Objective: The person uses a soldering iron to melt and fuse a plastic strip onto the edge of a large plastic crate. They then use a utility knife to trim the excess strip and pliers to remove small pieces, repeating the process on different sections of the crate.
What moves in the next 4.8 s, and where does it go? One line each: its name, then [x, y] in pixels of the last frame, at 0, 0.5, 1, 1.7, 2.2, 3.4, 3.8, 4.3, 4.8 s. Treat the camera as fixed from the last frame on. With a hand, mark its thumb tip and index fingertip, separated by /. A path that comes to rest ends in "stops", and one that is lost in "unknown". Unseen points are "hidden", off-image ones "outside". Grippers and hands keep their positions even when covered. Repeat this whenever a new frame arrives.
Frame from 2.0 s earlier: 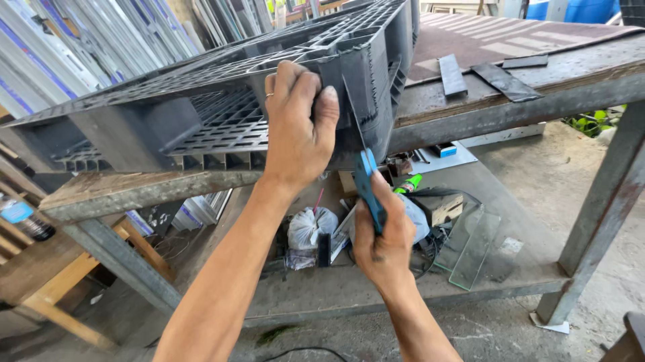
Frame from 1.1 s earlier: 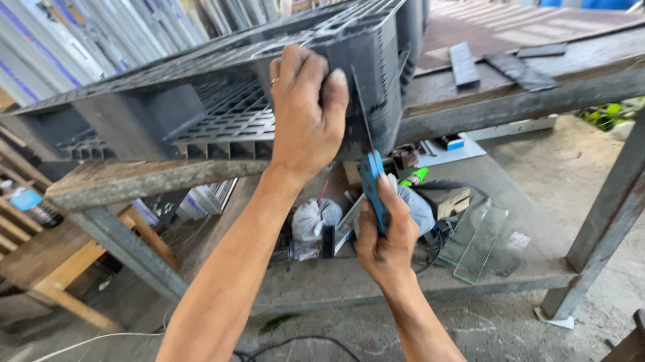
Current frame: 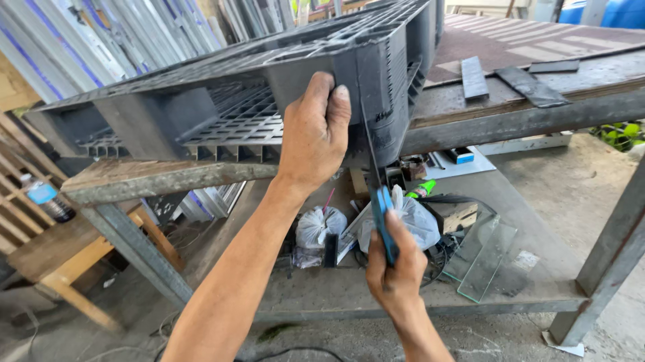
blue-handled saw knife: [381, 206] [378, 188] [374, 176] [380, 204] [372, 183] [381, 203] [381, 193] [379, 216] [382, 206]
right hand: [375, 216]/[392, 197] [375, 209]/[392, 190] [372, 216]/[388, 196] [374, 221]/[391, 203] [374, 218]/[391, 199] [376, 226]/[394, 208] [377, 225]/[392, 209] [376, 226]/[393, 210] [379, 231]/[396, 214]

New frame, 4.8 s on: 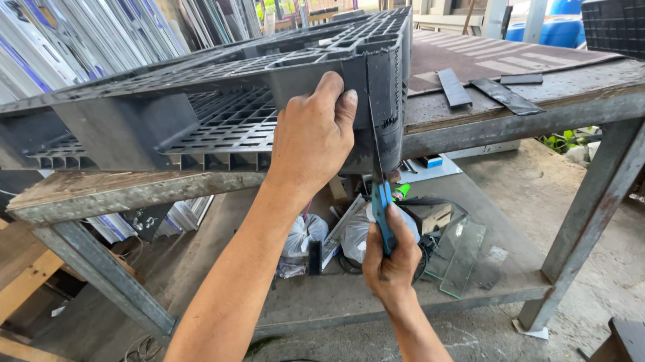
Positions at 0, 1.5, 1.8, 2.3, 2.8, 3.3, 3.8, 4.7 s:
blue-handled saw knife: [381, 201] [363, 210] [360, 204] [358, 207] [357, 209] [356, 207] [356, 209] [360, 186]
left hand: [354, 89]/[338, 99] [336, 89]/[300, 50] [335, 91]/[302, 54] [332, 87]/[296, 53] [329, 92]/[294, 55] [329, 90]/[295, 52] [329, 93]/[297, 55] [331, 87]/[297, 49]
right hand: [376, 226]/[396, 208] [358, 230]/[371, 220] [353, 225]/[366, 215] [353, 226]/[365, 216] [353, 229]/[366, 220] [352, 226]/[364, 217] [353, 227]/[364, 217] [353, 216]/[366, 202]

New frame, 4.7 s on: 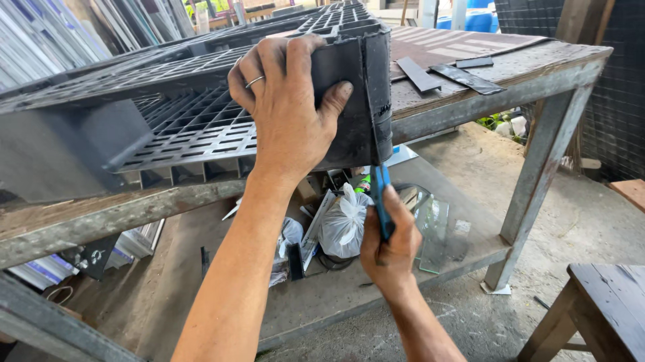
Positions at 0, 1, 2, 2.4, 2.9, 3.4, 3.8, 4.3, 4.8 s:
blue-handled saw knife: [379, 186] [408, 308] outside outside outside outside outside outside outside
small dark plastic strip offcut: [339, 62] [328, 107] [338, 143] [342, 130] [367, 146] [372, 184] [403, 213] outside [475, 133]
left hand: [352, 85]/[318, 45] outside outside outside outside outside outside [288, 213]/[298, 228] outside
right hand: [373, 218]/[391, 202] [411, 284]/[427, 256] unknown

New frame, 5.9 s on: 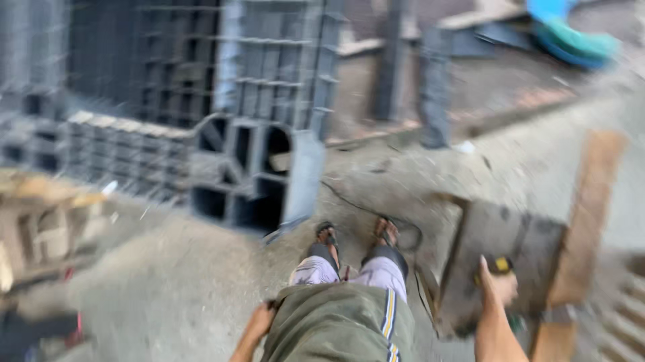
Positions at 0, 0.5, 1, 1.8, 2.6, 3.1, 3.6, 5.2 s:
yellow-handled pliers: [499, 265] [418, 276] [287, 296] [275, 277] [266, 283] [279, 307] [275, 292] [459, 303]
left hand: [276, 302]/[270, 286] [290, 302]/[293, 287] [251, 336]/[264, 310] [210, 319]/[201, 304] [263, 295]/[247, 293] [266, 301]/[259, 294] [263, 295]/[255, 290] [262, 269]/[258, 259]
right hand: [473, 237]/[518, 261] [408, 270]/[403, 267] [251, 336]/[256, 327] [259, 320]/[255, 322] [256, 322]/[249, 317] [275, 339]/[268, 339] [268, 322]/[264, 318] unknown

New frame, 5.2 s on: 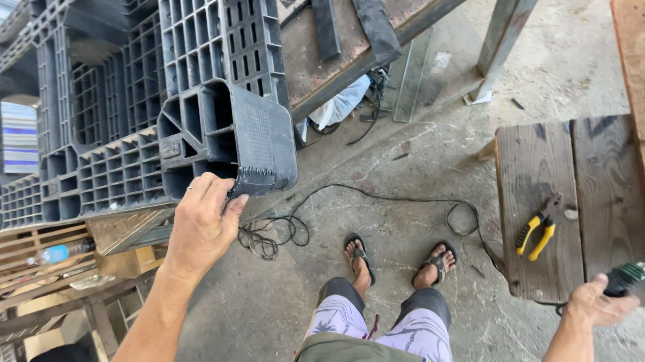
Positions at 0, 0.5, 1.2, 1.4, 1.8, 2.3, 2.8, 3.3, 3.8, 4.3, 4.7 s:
soldering iron with green and black handle: hidden [477, 317] [413, 308] [410, 304] [380, 313] [310, 289] [325, 289] [317, 281] [404, 291] [455, 275] [438, 266]
left hand: [243, 198]/[233, 185] [265, 196]/[248, 193] [263, 179]/[253, 171] [262, 183]/[252, 174] [233, 192]/[220, 192] [214, 209]/[200, 210] [223, 202]/[211, 198] [227, 200]/[210, 187] [227, 216]/[185, 192] [226, 217]/[195, 204] [236, 212]/[228, 202]

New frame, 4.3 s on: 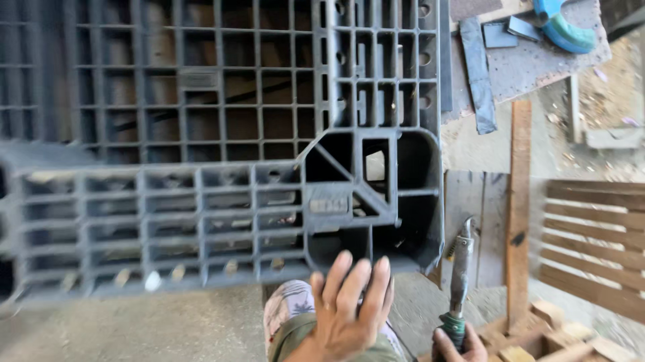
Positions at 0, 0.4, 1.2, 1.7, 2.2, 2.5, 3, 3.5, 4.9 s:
yellow-handled pliers: [511, 286] [511, 286] [511, 286] [491, 252] [461, 312] outside [571, 359] [547, 329] [494, 304]
soldering iron with green and black handle: [457, 302] [452, 294] [525, 352] [588, 353] [542, 335] [517, 325] [526, 343] [538, 343] [458, 335]
left hand: [389, 275]/[388, 266] [385, 266]/[390, 258] [456, 329]/[449, 317] [493, 270]/[479, 248] [452, 324]/[442, 308] outside [499, 350]/[472, 323] [479, 325]/[452, 302] [443, 282]/[430, 267]
right hand: [438, 332]/[445, 318] [424, 324]/[436, 307] outside/[505, 360] [523, 345]/[530, 336] unknown

